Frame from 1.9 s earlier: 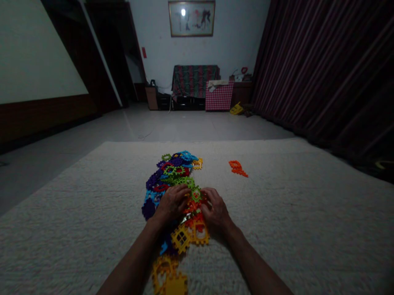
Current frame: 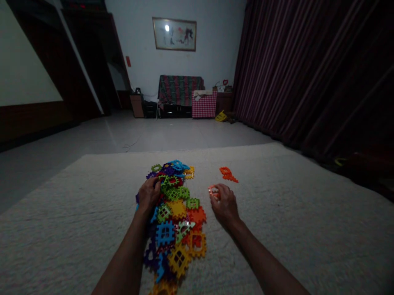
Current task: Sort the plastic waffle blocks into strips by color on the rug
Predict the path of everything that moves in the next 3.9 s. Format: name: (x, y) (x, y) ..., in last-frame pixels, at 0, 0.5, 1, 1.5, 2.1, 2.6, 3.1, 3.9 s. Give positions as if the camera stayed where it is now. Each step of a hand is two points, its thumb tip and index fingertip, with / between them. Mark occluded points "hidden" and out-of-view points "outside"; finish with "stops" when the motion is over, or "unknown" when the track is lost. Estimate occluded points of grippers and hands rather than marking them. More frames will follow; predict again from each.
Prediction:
orange open square block: (214, 192) (231, 182) stops
solid orange square block: (196, 216) (196, 216) (196, 216) (197, 211) (214, 203) (236, 188) (238, 192) (238, 192)
orange triangle block: hidden hidden hidden hidden hidden hidden (192, 220) (202, 200)
right hand: (214, 195)/(215, 187) (218, 189)/(215, 184) (197, 217)/(198, 209) (196, 214)/(195, 209) (217, 210)/(209, 196) (226, 196)/(223, 185) (198, 220)/(198, 223) (202, 197)/(201, 198)

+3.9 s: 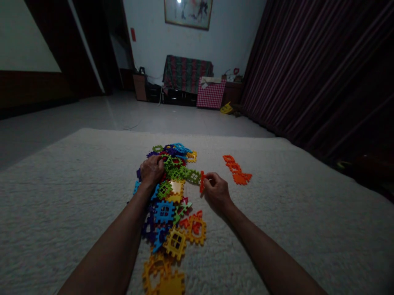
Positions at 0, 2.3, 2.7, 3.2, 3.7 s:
orange triangle block: (202, 183) (242, 160) stops
orange triangle block: (196, 220) (190, 210) (198, 201) (206, 186) (209, 181)
solid yellow square block: (171, 286) (175, 279) hidden hidden hidden
yellow arch block: (157, 271) hidden hidden hidden (178, 230)
yellow square frame block: (196, 231) (196, 231) (196, 231) (199, 208) (201, 192)
left hand: (161, 160)/(162, 157) outside/(190, 264) (191, 215)/(192, 204) (210, 233)/(205, 221) (200, 199)/(198, 199)
right hand: (204, 179)/(203, 180) (201, 203)/(198, 204) (203, 200)/(201, 201) (210, 185)/(211, 188) (212, 180)/(213, 183)

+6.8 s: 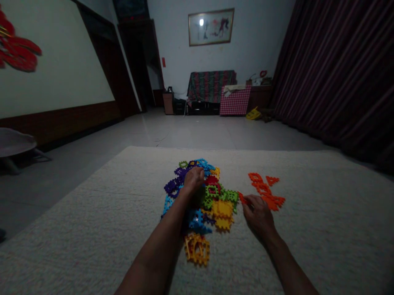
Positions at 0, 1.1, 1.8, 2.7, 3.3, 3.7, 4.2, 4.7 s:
left hand: (203, 172)/(205, 176) (211, 171)/(208, 166) (215, 182)/(215, 184) (203, 195)/(211, 186) (205, 175)/(208, 175) (227, 223)/(223, 206) (200, 211)/(199, 212) (198, 202)/(201, 192)

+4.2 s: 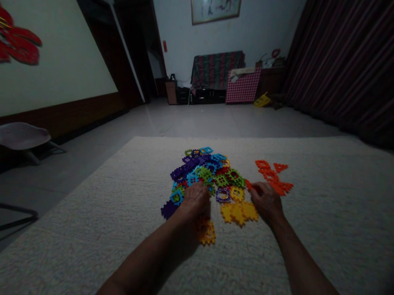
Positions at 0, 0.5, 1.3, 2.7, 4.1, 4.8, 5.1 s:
orange triangle block: (249, 184) (248, 184) (248, 185) (226, 183) (300, 193) stops
left hand: (206, 195)/(206, 197) (204, 187)/(207, 178) (206, 187)/(205, 188) (229, 187)/(226, 187) (226, 203)/(230, 197) (223, 205)/(225, 206) (254, 186)/(259, 182)
right hand: (251, 186)/(250, 187) (250, 185)/(250, 187) (251, 186)/(250, 187) (226, 191)/(226, 186) (233, 182)/(231, 175) (239, 180)/(235, 175) (266, 177)/(260, 173)

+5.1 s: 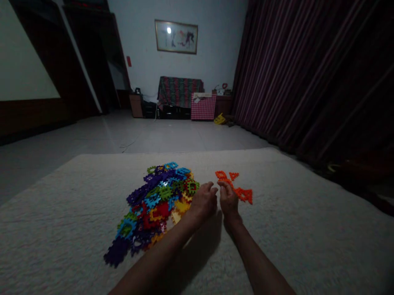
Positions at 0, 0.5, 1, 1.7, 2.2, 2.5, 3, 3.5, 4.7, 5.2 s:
orange square frame block: (220, 175) (220, 175) (220, 175) (220, 175) (229, 176) (227, 176) (243, 176) stops
orange triangle block: (233, 175) (233, 175) (234, 178) (236, 172) (220, 178) (221, 177) (218, 177) stops
left hand: (213, 197)/(218, 192) (220, 190)/(221, 181) (223, 181)/(224, 176) (217, 173)/(218, 170) (215, 178)/(216, 172) (221, 183)/(221, 179) (220, 181)/(219, 178) (217, 180)/(217, 174) (216, 186)/(217, 183) (216, 187)/(218, 184)
right hand: (222, 188)/(218, 184) (232, 189)/(231, 185) (233, 179)/(231, 176) (234, 174)/(232, 168) (226, 176)/(231, 172) (226, 178)/(229, 173) (240, 175)/(241, 171) (224, 185)/(231, 178) (230, 184)/(226, 176) unknown

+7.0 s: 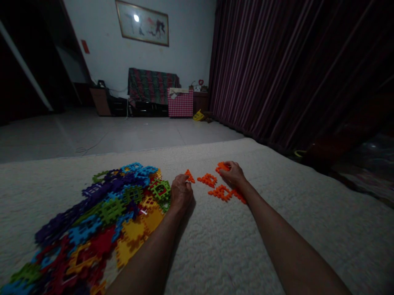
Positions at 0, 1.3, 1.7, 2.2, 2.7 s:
right hand: (220, 170)/(223, 165) (207, 182)/(208, 174) (212, 181)/(206, 171) (198, 190)/(203, 181) (205, 177)/(208, 169)

